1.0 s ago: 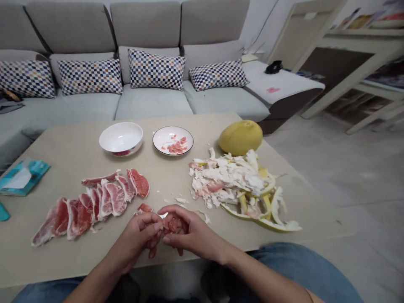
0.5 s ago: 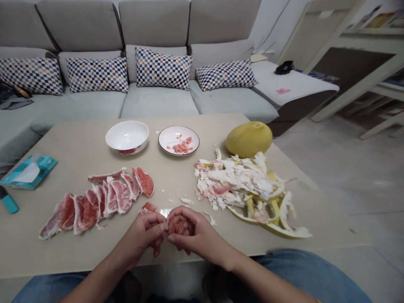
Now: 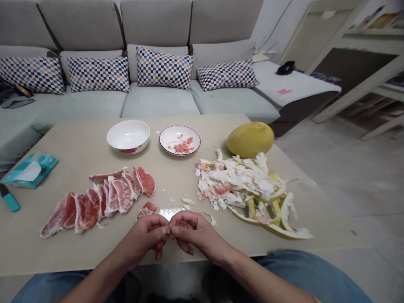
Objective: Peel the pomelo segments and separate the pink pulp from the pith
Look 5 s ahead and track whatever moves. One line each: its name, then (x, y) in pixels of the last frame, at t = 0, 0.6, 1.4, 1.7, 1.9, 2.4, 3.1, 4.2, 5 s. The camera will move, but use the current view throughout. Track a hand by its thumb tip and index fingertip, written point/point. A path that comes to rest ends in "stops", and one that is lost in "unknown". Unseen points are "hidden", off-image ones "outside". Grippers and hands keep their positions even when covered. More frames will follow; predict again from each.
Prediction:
pink pomelo segment with white membrane: (148, 210) (148, 210) (148, 210) (148, 210) (148, 212) (151, 216) (161, 215) (163, 221) (163, 222)
small lump of pink pomelo pulp: (177, 227) (188, 139) hidden hidden hidden hidden hidden hidden hidden
left hand: (172, 228)/(167, 235) (175, 230)/(167, 233) (225, 218)/(235, 206) (183, 237)/(192, 235) (152, 231)/(152, 216) (149, 222)/(149, 205) (170, 225)/(162, 209) (167, 228)/(164, 216) (172, 234)/(162, 216)
right hand: (172, 229)/(171, 229) (185, 132)/(186, 131) (222, 161)/(218, 160) (195, 187)/(190, 188) (176, 207)/(169, 208) (165, 221)/(160, 212) (175, 213)/(172, 215) (175, 216)/(170, 217) (177, 222)/(178, 224)

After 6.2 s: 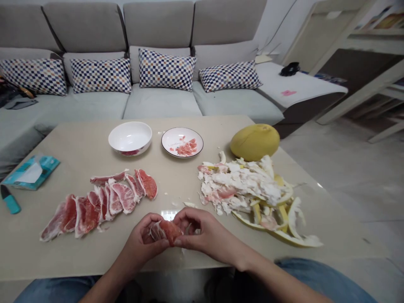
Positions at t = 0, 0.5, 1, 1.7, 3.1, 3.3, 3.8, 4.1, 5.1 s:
small chunk of pink pomelo pulp: hidden hidden hidden (177, 227) (179, 222) (179, 224) (179, 228) (181, 227) (181, 217)
left hand: (169, 240)/(164, 225) (165, 241)/(164, 227) (169, 236)/(166, 224) (166, 232)/(162, 225) (160, 237)/(154, 227) stops
right hand: (172, 243)/(174, 229) (171, 239)/(173, 233) (171, 235)/(173, 230) (177, 216)/(176, 221) (182, 219)/(179, 216) (182, 219)/(179, 217) (177, 227)/(173, 225) (177, 235)/(173, 227) (183, 207)/(182, 212)

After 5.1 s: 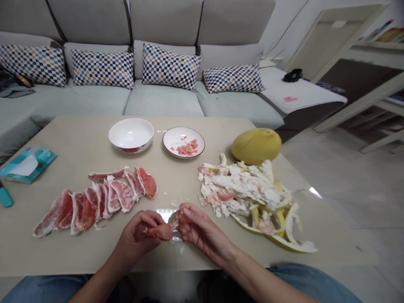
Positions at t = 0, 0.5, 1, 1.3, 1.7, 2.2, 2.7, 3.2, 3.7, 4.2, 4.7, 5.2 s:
pink pomelo segment with white membrane: (161, 231) (151, 212) (153, 208) (147, 210) stops
small chunk of pink pomelo pulp: (182, 219) (185, 213) (182, 213) (179, 220) (173, 231) (172, 232) (176, 237) (173, 235) (176, 237) (173, 232) (168, 231) (163, 238)
left hand: (161, 238)/(155, 230) (153, 215)/(154, 212) (158, 228)/(164, 215) (174, 224)/(179, 220) (171, 229)/(177, 216) (170, 227)/(170, 226) (175, 236)/(176, 222) (176, 239)/(179, 231) (174, 234)/(181, 238) (166, 226)/(173, 228) (165, 227)/(165, 225) (178, 247)/(172, 237)
right hand: (185, 209)/(183, 214) (186, 203)/(182, 209) (185, 204)/(178, 215) (185, 213)/(178, 222) (179, 219)/(173, 209) (187, 236)/(171, 228) (187, 230)/(181, 232) (177, 230)/(180, 239) (177, 226)/(182, 235) (181, 223)/(182, 230) (183, 221)/(187, 225) (181, 254)/(179, 253)

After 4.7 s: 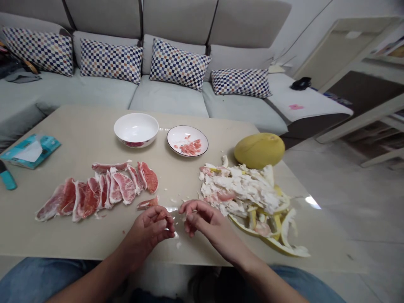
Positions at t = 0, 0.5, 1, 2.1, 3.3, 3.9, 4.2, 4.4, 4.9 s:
small chunk of pink pomelo pulp: (169, 224) (164, 230) (162, 223) (160, 219) (178, 231) (179, 223) (188, 205) (197, 158) (205, 139)
left hand: (166, 220)/(167, 218) (178, 240)/(173, 230) (166, 219)/(170, 213) (171, 226)/(173, 220) (188, 249)/(189, 241) (175, 229)/(177, 224) (176, 216)/(178, 216) (181, 174)/(181, 171) unknown
right hand: (185, 215)/(188, 219) (181, 247)/(179, 245) (179, 226)/(181, 227) (204, 202)/(204, 201) (185, 226)/(182, 226) (185, 215)/(181, 220) (193, 199)/(186, 203) (200, 158)/(196, 158) (200, 139)/(201, 135)

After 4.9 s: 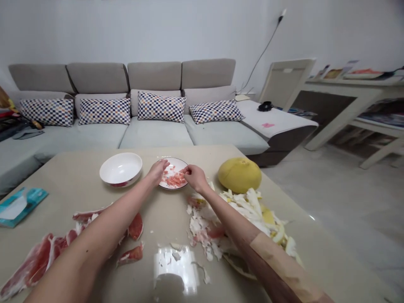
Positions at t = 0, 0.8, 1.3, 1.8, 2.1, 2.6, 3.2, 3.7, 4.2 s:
pink pomelo segment with white membrane: (131, 254) (131, 254) (137, 257) (148, 282) (146, 295) (145, 302) (144, 302) (142, 299) (143, 293)
right hand: (180, 172)/(181, 168) (189, 226)/(181, 217) (166, 278)/(159, 264) (153, 267)/(156, 274) (145, 279)/(150, 289) (145, 279)/(150, 294) (148, 276)/(154, 298) (154, 268)/(158, 275) (176, 248)/(176, 250)

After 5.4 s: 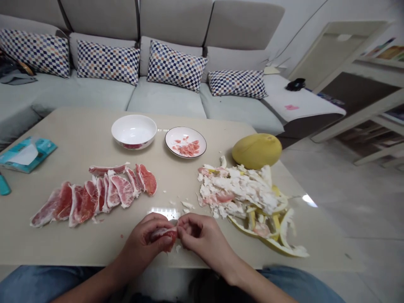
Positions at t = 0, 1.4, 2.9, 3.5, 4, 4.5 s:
pink pomelo segment with white membrane: (165, 237) (162, 228) (164, 238) (161, 233) (161, 229) (157, 222)
left hand: (171, 238)/(175, 232) (161, 226)/(169, 221) (171, 247)/(172, 236) (157, 234)/(163, 225) (157, 221)/(164, 216) (157, 218)/(161, 211)
right hand: (175, 229)/(176, 231) (211, 196)/(207, 197) (183, 239)/(182, 253) (195, 212)/(192, 218) (196, 212)/(191, 209) (215, 198)/(210, 192)

